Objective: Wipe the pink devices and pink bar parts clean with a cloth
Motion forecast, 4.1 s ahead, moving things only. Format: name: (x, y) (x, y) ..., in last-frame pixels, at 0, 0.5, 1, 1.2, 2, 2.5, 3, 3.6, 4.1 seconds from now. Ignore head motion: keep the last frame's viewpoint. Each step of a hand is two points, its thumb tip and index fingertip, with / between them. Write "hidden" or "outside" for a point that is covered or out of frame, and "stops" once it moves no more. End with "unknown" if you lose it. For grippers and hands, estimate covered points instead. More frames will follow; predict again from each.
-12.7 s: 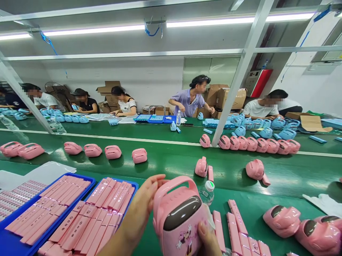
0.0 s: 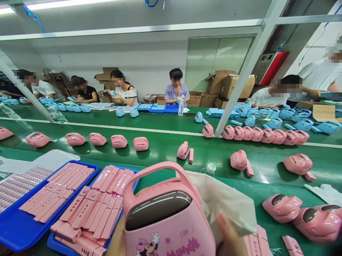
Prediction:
white cleaning cloth: (227, 205) (204, 208) (205, 203) (205, 202) (183, 227) (157, 220) (171, 209) (208, 198) (208, 205)
pink device with handle: (167, 219) (171, 214) (175, 209) (181, 217) (170, 205) (185, 182) (169, 184) (172, 203) (176, 202)
right hand: (217, 208)/(208, 188) (200, 255)/(188, 224) unknown

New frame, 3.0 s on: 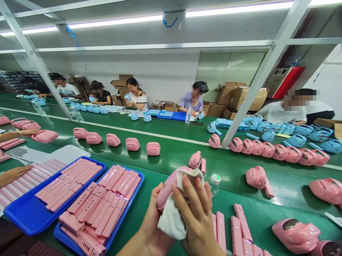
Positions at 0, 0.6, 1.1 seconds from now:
white cleaning cloth: (175, 210) (212, 205) (211, 213)
pink device with handle: (174, 188) (175, 207) (179, 206)
left hand: (165, 183)/(186, 184) (164, 189)/(185, 198) (177, 224)/(169, 187)
right hand: (179, 212)/(175, 190) (195, 204)/(196, 182) (202, 212)/(207, 186)

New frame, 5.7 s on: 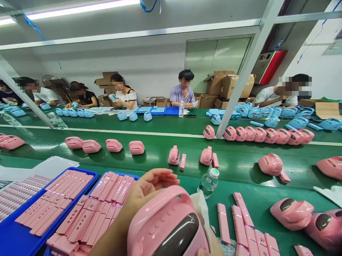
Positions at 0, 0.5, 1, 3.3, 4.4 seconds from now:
white cleaning cloth: hidden (216, 210) (216, 205) (179, 214) (177, 170)
pink device with handle: hidden (176, 224) (178, 223) (166, 199) (170, 178)
left hand: (171, 190)/(170, 174) (177, 250)/(169, 191) (176, 236)/(171, 196) (159, 191)/(172, 192) (154, 155)/(153, 150)

